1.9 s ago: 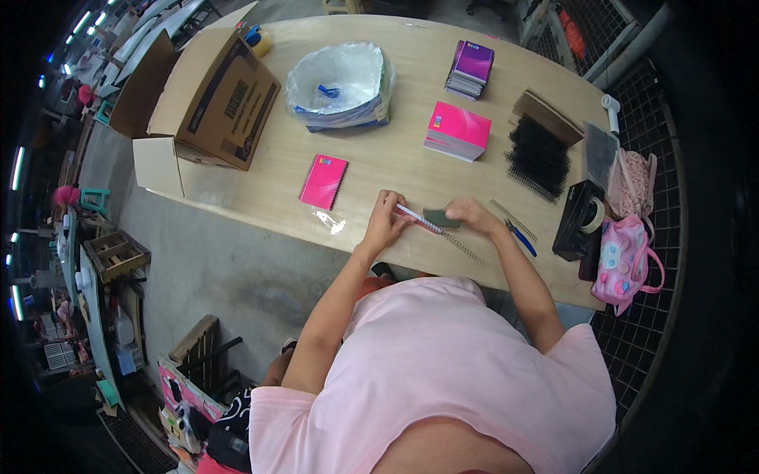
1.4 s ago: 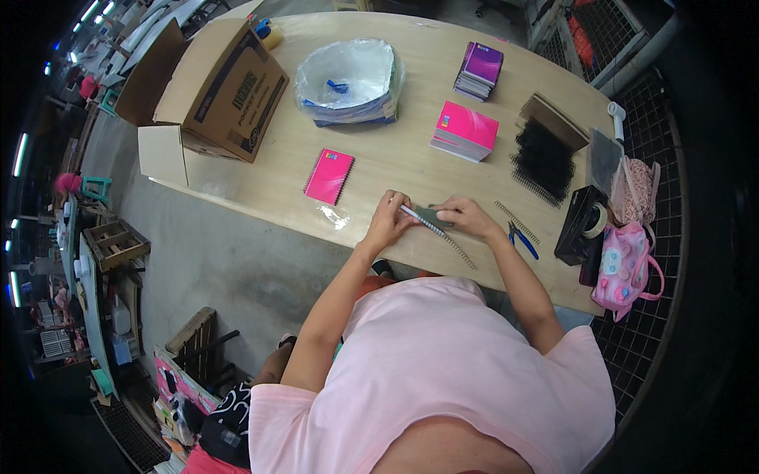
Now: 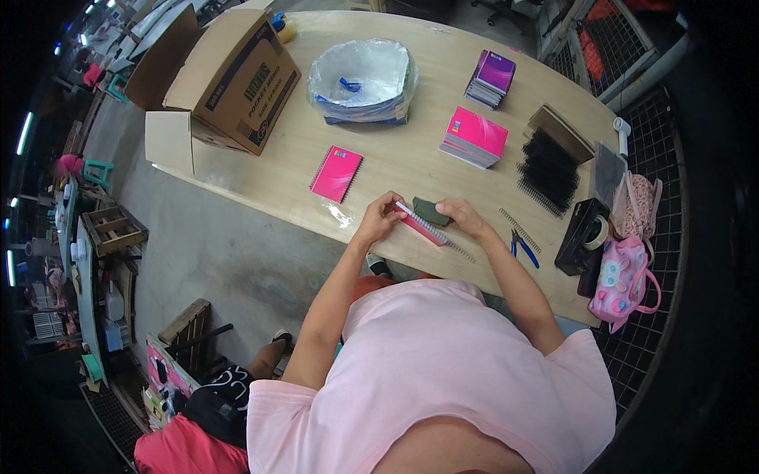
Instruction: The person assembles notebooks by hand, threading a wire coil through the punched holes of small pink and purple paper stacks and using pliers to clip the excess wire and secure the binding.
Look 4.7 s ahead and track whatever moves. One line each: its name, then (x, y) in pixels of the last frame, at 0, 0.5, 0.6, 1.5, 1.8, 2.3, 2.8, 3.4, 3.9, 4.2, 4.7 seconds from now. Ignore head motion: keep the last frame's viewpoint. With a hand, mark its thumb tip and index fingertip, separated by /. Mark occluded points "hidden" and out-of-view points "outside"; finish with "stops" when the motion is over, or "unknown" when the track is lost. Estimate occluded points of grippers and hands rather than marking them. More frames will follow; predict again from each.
small pink notebook: (421, 226) (419, 228) (418, 226) (425, 225) (424, 225) (421, 223) (420, 230) (441, 241) (437, 240) (426, 244) (403, 244)
dark green rubber pad: (432, 212) (428, 209) (420, 216) (422, 203) (421, 205) (429, 189) (455, 185) stops
blue-handled pliers: (522, 246) (522, 246) (522, 246) (522, 246) (522, 246) (522, 246) (522, 246) (531, 234) (521, 225) (443, 208) (428, 202)
black wire coil: (439, 235) (437, 234) (434, 238) (437, 222) (436, 223) (430, 210) (427, 216) (453, 232) (451, 231) (428, 222) (418, 232)
black wire coil: (521, 230) (521, 230) (521, 230) (521, 230) (521, 230) (521, 230) (521, 230) (529, 216) (537, 203) hidden hidden
left hand: (405, 214)/(404, 205) (400, 215)/(399, 207) (401, 215)/(399, 208) (404, 216)/(399, 207) (404, 216)/(398, 207) (403, 216)/(398, 207) (408, 220)/(406, 212) (433, 222)/(430, 218) (429, 220)/(428, 215) (417, 219)/(417, 214) (393, 216)/(392, 213)
right hand: (438, 205)/(433, 216) (432, 207)/(426, 212) (427, 211)/(424, 212) (422, 203)/(423, 205) (423, 201)/(424, 209) (432, 193)/(437, 189) (422, 219)/(421, 211) (515, 231)/(530, 222) (508, 227)/(520, 216) (432, 225)/(437, 198) (430, 210)/(425, 180)

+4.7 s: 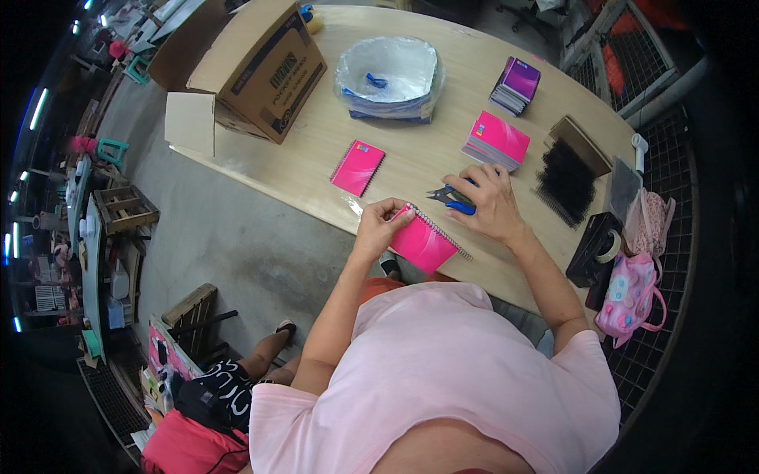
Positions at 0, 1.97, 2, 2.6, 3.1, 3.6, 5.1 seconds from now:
small pink notebook: (422, 242) (421, 191) (419, 195) (422, 231) (423, 240) stops
blue-handled pliers: (453, 201) (459, 202) (461, 198) (461, 200) (441, 189) stops
black wire coil: (438, 231) (438, 180) (435, 175) (427, 217) (432, 227) stops
left hand: (414, 213)/(413, 211) (429, 229)/(432, 215) (430, 229)/(432, 212) (407, 204)/(406, 178) (415, 211)/(417, 180) (416, 212)/(417, 183) (413, 207)/(409, 184)
right hand: (452, 210)/(450, 181) (440, 202)/(441, 197) (439, 206)/(442, 196) (444, 212)/(447, 184) (443, 193)/(441, 178) (442, 192)/(444, 181) (445, 189)/(436, 171)

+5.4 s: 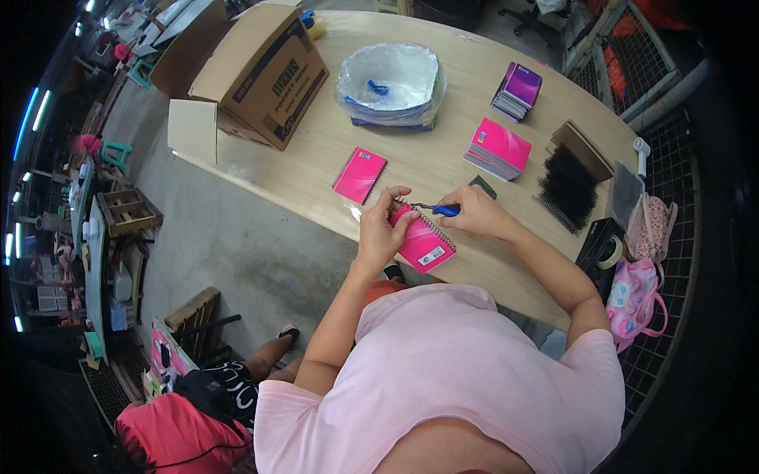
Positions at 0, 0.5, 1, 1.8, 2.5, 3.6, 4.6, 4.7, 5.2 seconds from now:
small pink notebook: (421, 241) (410, 121) (365, 176) (345, 168) (363, 178) stops
small pink notebook: (502, 142) (502, 142) (502, 142) (502, 142) (502, 142) (502, 142) (457, 232) stops
blue-handled pliers: (442, 210) (494, 194) (493, 210) (484, 221) (529, 251) (554, 239) (555, 250) stops
black wire coil: (431, 224) (421, 103) (350, 163) (325, 169) (375, 185) stops
black wire coil: hidden hidden hidden hidden hidden hidden (550, 213) (550, 209) (508, 242)
left hand: (412, 214)/(405, 192) (400, 90)/(394, 70) (343, 175)/(341, 166) (330, 153)/(326, 142) (349, 164)/(353, 148) (477, 122)/(466, 110) (439, 226)/(449, 218) stops
right hand: (443, 222)/(439, 206) (481, 208)/(490, 189) (482, 223)/(487, 211) (474, 232)/(483, 217) (517, 260)/(534, 248) (542, 243)/(557, 230) (544, 208)/(541, 202) (541, 209)/(537, 202) (496, 238)/(494, 231)

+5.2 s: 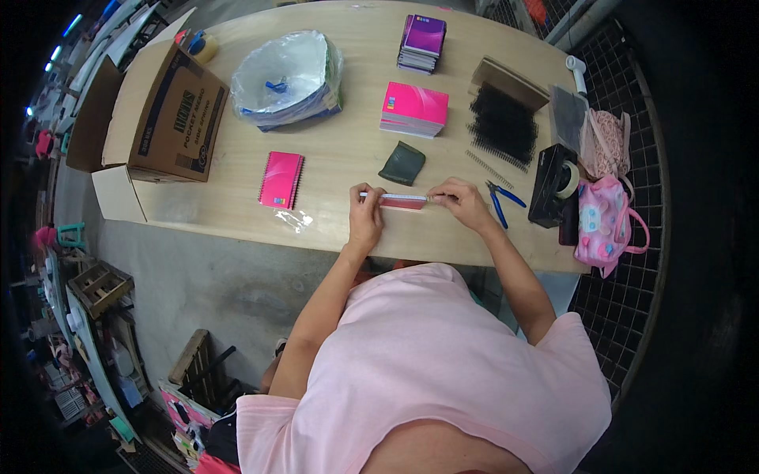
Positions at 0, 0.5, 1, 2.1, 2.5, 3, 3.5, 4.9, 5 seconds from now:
small pink notebook: (397, 201) (394, 202) (397, 202) (392, 200) (392, 200) (394, 202) (393, 203) (400, 217) (401, 218)
dark green rubber pad: (402, 164) (402, 164) (402, 164) (435, 184) (429, 192) (422, 192) (415, 194) (396, 194) (395, 186)
black wire coil: (452, 200) (452, 206) (444, 207) (445, 205) (442, 213) (433, 216) (431, 211) (414, 212) (414, 212)
left hand: (377, 201)/(383, 192) (371, 204)/(379, 193) (372, 205)/(381, 195) (395, 203)/(382, 193) (395, 204)/(381, 192) (395, 206)/(381, 194) (396, 206)/(381, 192) (378, 205)/(366, 186) (378, 205)/(367, 185)
right hand: (438, 201)/(434, 193) (431, 203)/(431, 197) (420, 204)/(424, 194) (434, 193)/(421, 188) (430, 194)/(420, 190) (422, 198)/(413, 191) (415, 192)/(408, 188) (399, 192)/(396, 189) (399, 191)/(396, 180)

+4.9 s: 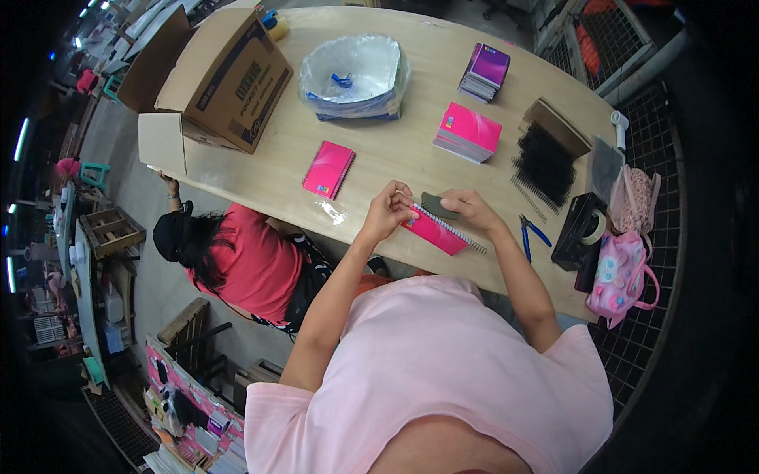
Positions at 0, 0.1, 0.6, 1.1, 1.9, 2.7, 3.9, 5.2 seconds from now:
small pink notebook: (434, 231) (435, 232) (428, 225) (419, 230) (413, 244) (412, 242) (405, 225) (400, 251)
dark green rubber pad: (440, 206) (439, 199) (450, 193) stops
blue-handled pliers: (530, 232) (530, 232) (530, 232) (527, 230) (427, 202) (427, 202) (439, 202) (414, 209)
black wire coil: (449, 229) (449, 228) (438, 210) (432, 219) (428, 234) (428, 233) (407, 213) (407, 234)
left hand: (417, 215)/(410, 194) (417, 215)/(411, 194) (418, 213)/(413, 195) (408, 210)/(401, 196) (403, 215)/(397, 199) (403, 213)/(395, 194) (388, 202)/(389, 184) (393, 219)/(390, 199)
right hand: (440, 207)/(436, 203) (440, 205)/(438, 195) (432, 216)/(433, 208) (522, 233)/(541, 222) (434, 214)/(422, 190) (433, 217)/(422, 193) (419, 219)/(432, 197) (422, 209)/(415, 188)

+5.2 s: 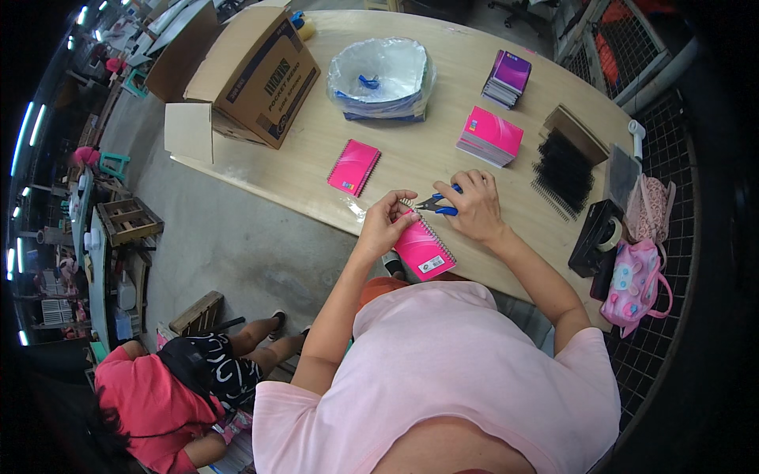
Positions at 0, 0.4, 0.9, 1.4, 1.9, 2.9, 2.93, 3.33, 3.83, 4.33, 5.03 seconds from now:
small pink notebook: (422, 248) (420, 249) (424, 233) (410, 131) (416, 192) (353, 165) (354, 164) (357, 163) (356, 162) (357, 162) (354, 168)
blue-handled pliers: (440, 203) (436, 204) (451, 204) (492, 208) (453, 187) (525, 227) (526, 228) (523, 228) (521, 226) (520, 225) (530, 230)
black wire coil: (429, 231) (427, 233) (432, 220) (425, 115) (436, 200) (367, 173) (368, 173) (371, 170) (374, 165) (372, 166) (368, 176)
left hand: (416, 216)/(414, 196) (413, 215)/(410, 199) (417, 198)/(414, 181) (404, 94)/(403, 91) (405, 211)/(396, 198) (369, 184)/(335, 155) (372, 185)/(336, 155) (380, 179)/(340, 155) (383, 171)/(351, 146) (379, 175)/(344, 140) (322, 170)/(312, 166)
right hand: (446, 207)/(440, 186) (440, 207)/(434, 188) (447, 221)/(449, 202) (472, 210)/(476, 202) (433, 193)/(437, 168) (515, 229)/(534, 212) (516, 231)/(535, 213) (513, 228)/(532, 212) (512, 225)/(530, 209) (512, 224)/(529, 208) (521, 230)/(537, 214)

